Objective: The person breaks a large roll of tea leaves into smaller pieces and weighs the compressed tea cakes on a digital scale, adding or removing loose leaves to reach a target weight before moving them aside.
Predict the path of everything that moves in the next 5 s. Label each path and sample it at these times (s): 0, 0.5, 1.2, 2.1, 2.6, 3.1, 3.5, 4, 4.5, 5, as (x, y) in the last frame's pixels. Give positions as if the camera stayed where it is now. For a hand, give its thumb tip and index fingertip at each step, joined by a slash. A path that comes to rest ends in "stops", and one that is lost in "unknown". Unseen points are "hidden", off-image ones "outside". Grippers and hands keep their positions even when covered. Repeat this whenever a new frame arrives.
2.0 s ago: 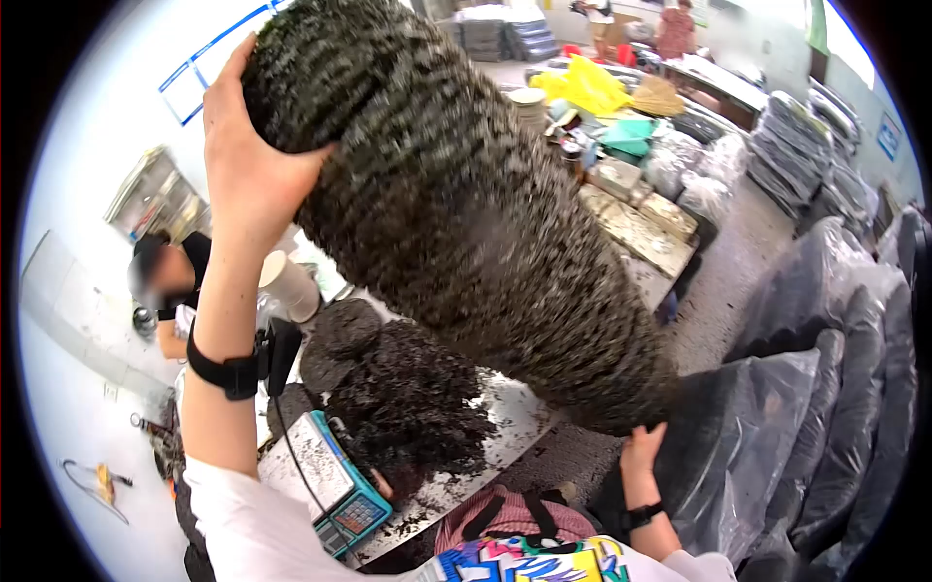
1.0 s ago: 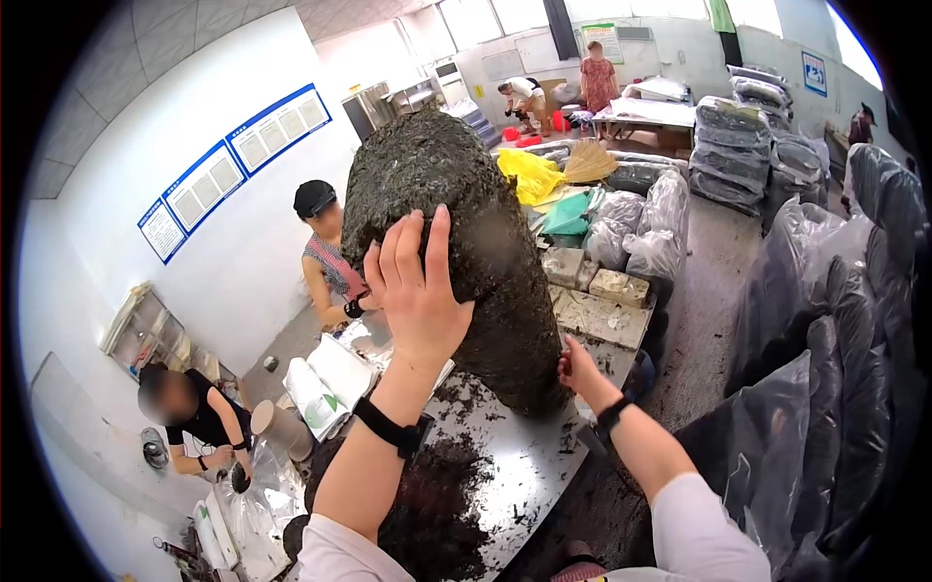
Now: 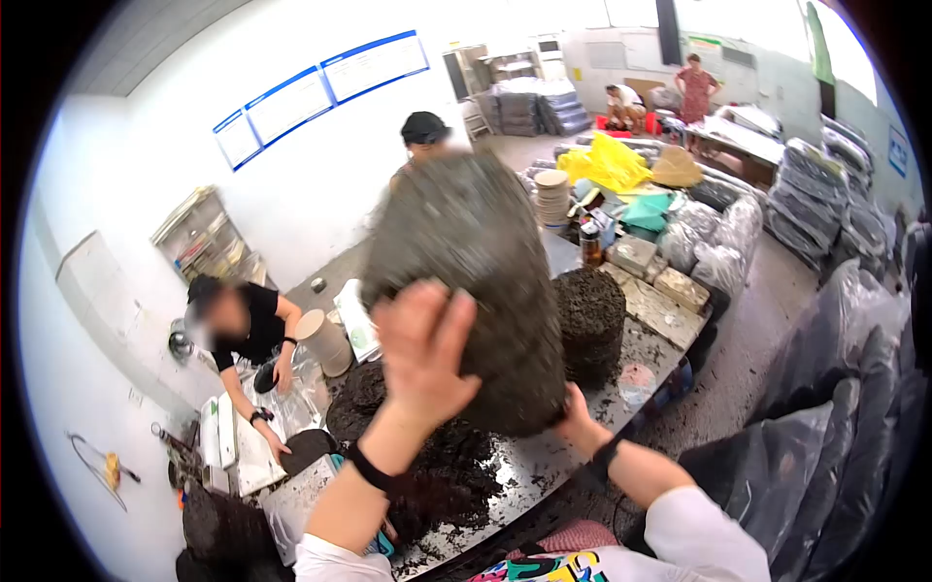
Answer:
large dark tea roll: (469, 291) (576, 336) (496, 422) (507, 424) (478, 429) stops
left hand: (470, 361)/(463, 299) (551, 395)/(566, 370) (456, 464)/(456, 452) (508, 481)/(498, 472) (380, 535)/(376, 523) (320, 572)/(320, 560) (312, 569)/(313, 558) (150, 555)/(146, 551) unknown
right hand: (564, 379)/(542, 382) (635, 378)/(623, 383) (451, 475)/(423, 437) (508, 437)/(481, 440) (423, 447)/(421, 438) (412, 432)/(411, 431) (412, 426)/(411, 424) (286, 479)/(281, 468) (159, 532)/(173, 540) outside/(245, 581)

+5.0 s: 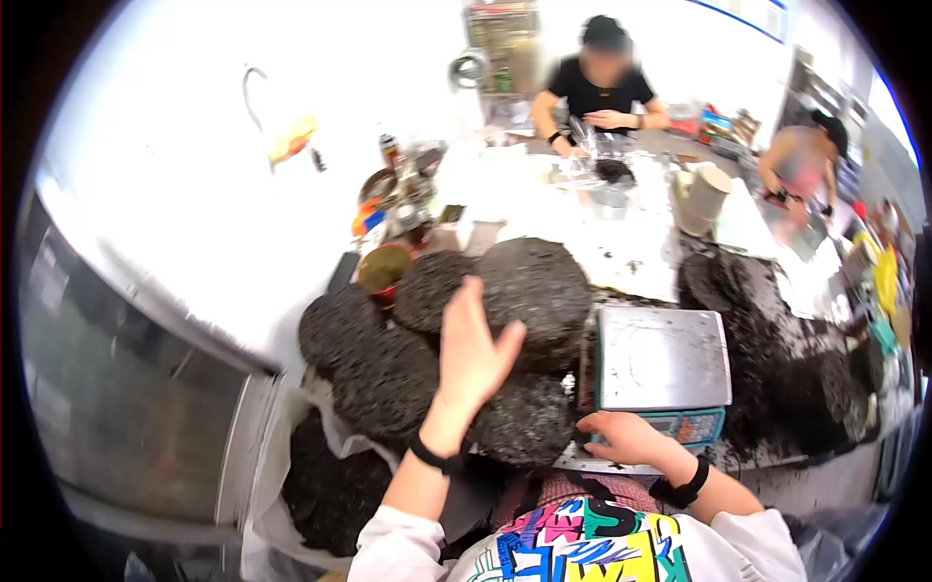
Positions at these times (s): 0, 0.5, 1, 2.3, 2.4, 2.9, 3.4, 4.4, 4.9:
round dark tea cake: (532, 291) (533, 292) (489, 264) (684, 354) (675, 355) hidden hidden hidden hidden
round dark tea cake: hidden hidden (859, 372) (789, 346) (732, 349) (690, 353) (690, 353) (702, 348) (751, 281)
left hand: (514, 326)/(473, 283) (501, 270)/(469, 256) (452, 263)/(436, 270) (661, 356)/(646, 333) (658, 354)/(645, 335) (606, 415)/(594, 398) (641, 378)/(634, 361) (725, 373)/(730, 327) (740, 299)/(738, 271)
right hand: (589, 449)/(582, 429) (715, 449)/(711, 430) (863, 394)/(871, 392) (818, 360)/(819, 343) (769, 370)/(767, 354) (742, 395)/(740, 368) (773, 363)/(777, 349) (744, 383)/(744, 371) (768, 295)/(761, 295)

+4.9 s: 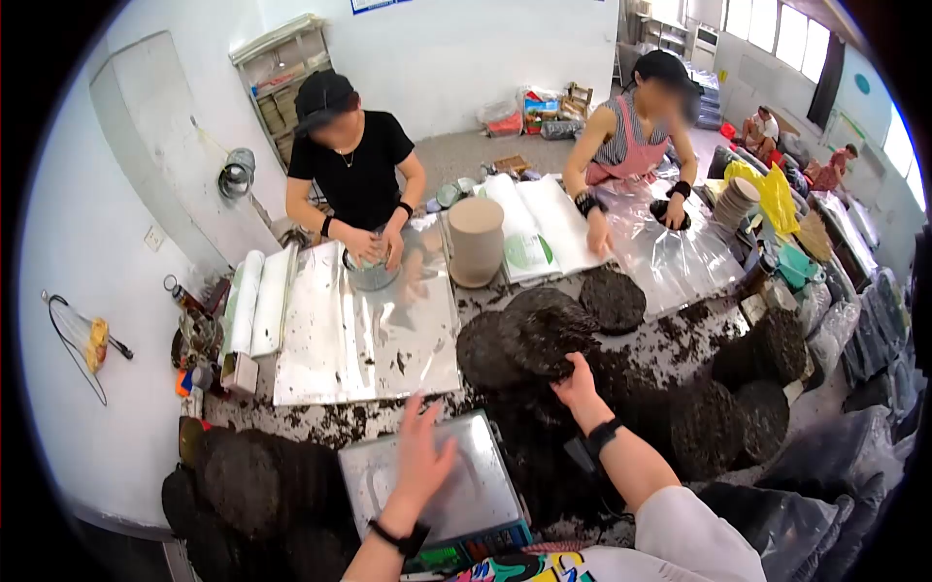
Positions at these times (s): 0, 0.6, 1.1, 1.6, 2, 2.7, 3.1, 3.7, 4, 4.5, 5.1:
round dark tea cake: (550, 332) (567, 318) stops
round dark tea cake: (243, 480) (250, 483) (241, 478) (427, 480) (441, 482) hidden hidden hidden hidden hidden hidden
round dark tea cake: hidden hidden (712, 415) (701, 430) (676, 434) (437, 491) (437, 491) (446, 492) (444, 494) (470, 484) (446, 468)
clump of loose tea leaves: hidden hidden hidden hidden hidden hidden (590, 480) (487, 489) hidden hidden hidden
left hand: (450, 443)/(436, 410) (239, 503)/(226, 505) (221, 495)/(219, 493) (393, 495)/(381, 473) (397, 492)/(381, 471) (338, 560)/(341, 546) (352, 534)/(356, 520) (407, 522)/(391, 502) (359, 542)/(344, 526) (443, 489)/(424, 463) (410, 487)/(394, 468)
right hand: (567, 355)/(561, 353) (578, 338)/(572, 342) (726, 428)/(745, 423) (715, 447)/(746, 443) (701, 456)/(703, 438) (583, 496)/(621, 475) (582, 479)/(589, 473) (483, 490)/(483, 475) (593, 460)/(592, 452) (527, 495)/(537, 471) (564, 441)/(564, 412)

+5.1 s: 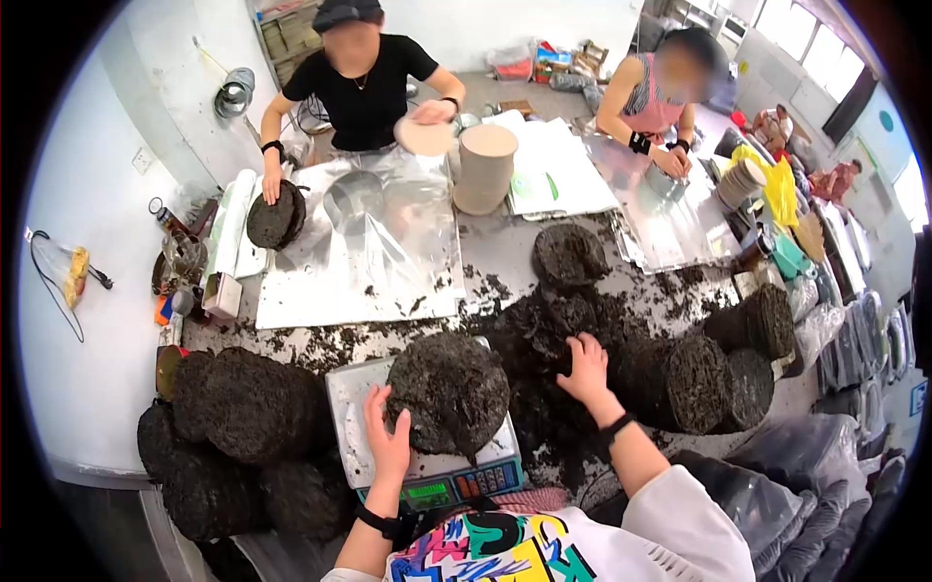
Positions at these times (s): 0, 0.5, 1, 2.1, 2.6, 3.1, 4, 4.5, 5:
round dark tea cake: (447, 393) (447, 396) (445, 397) (439, 416) (439, 416) (439, 416) (532, 348) (336, 312) (336, 312)
left hand: (407, 413)/(391, 391) (395, 414)/(384, 394) (400, 401)/(377, 389) (369, 432)/(348, 417) (423, 514)/(412, 505) (416, 473)/(418, 450) (441, 458)/(408, 428) (409, 527)/(405, 519) (490, 534)/(495, 511)
right hand: (564, 376)/(567, 346) (538, 403)/(525, 367) (502, 395)/(512, 366) (562, 484)/(557, 479) (567, 486)/(563, 488) (552, 457)/(548, 460) (564, 376)/(559, 362) (545, 475)/(539, 471) (532, 492)/(528, 488)

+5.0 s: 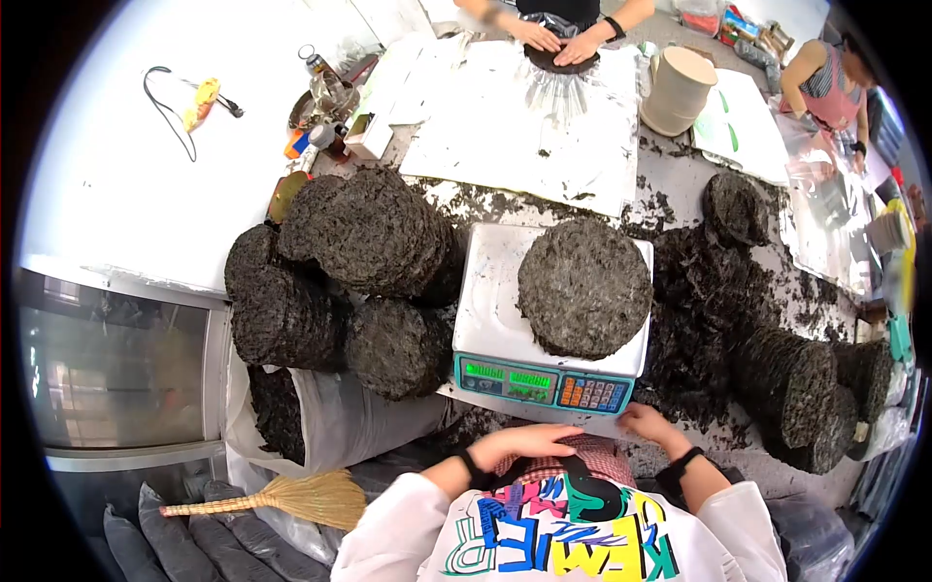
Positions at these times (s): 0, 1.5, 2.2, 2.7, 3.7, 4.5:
round dark tea cake: (377, 233) (349, 230) (572, 298) hidden hidden hidden
round dark tea cake: hidden hidden (816, 400) (578, 310) (631, 323) (727, 190)
left hand: (571, 453)/(584, 430) (323, 244)/(302, 241) (533, 293)/(522, 267) (454, 320)/(449, 301) (615, 329)/(605, 283) (362, 248)/(332, 247)
right hand: (620, 428)/(618, 422) (680, 362)/(689, 328) (831, 425)/(838, 428) (647, 394)/(661, 369) (664, 345)/(663, 329) (750, 370)/(758, 355)

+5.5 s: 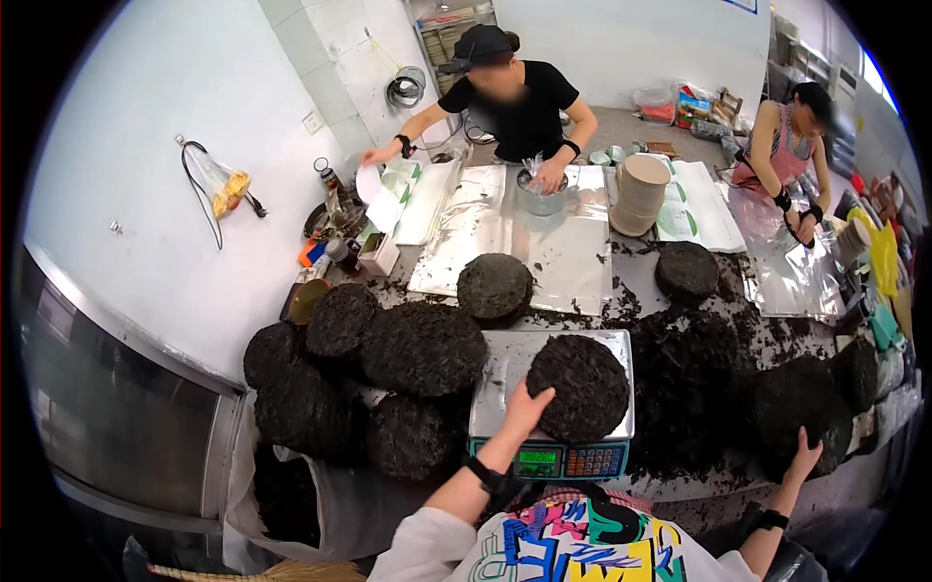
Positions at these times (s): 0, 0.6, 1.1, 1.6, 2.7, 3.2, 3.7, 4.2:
round dark tea cake: (577, 388) (598, 381) hidden hidden hidden hidden hidden hidden
round dark tea cake: (801, 418) (576, 391) (576, 391) (597, 382) (628, 380) (586, 277) (576, 301) (576, 301)
round dark tea cake: (421, 348) (421, 348) (421, 348) (421, 348) (421, 348) (416, 335) (407, 341) (516, 370)
left hand: (544, 387)/(528, 371) (405, 400)/(409, 390) (441, 418)/(446, 407) (556, 374)/(543, 353) (612, 389)/(610, 364) (410, 339)/(366, 331) (382, 346)/(364, 340) (481, 378)/(479, 364)
right hand: (803, 427)/(813, 427) (632, 450)/(639, 420) (689, 445)/(697, 434) (637, 403)/(643, 383) (659, 393)/(670, 379) (617, 283)/(612, 284) (682, 339)/(680, 324) (780, 427)/(802, 436)

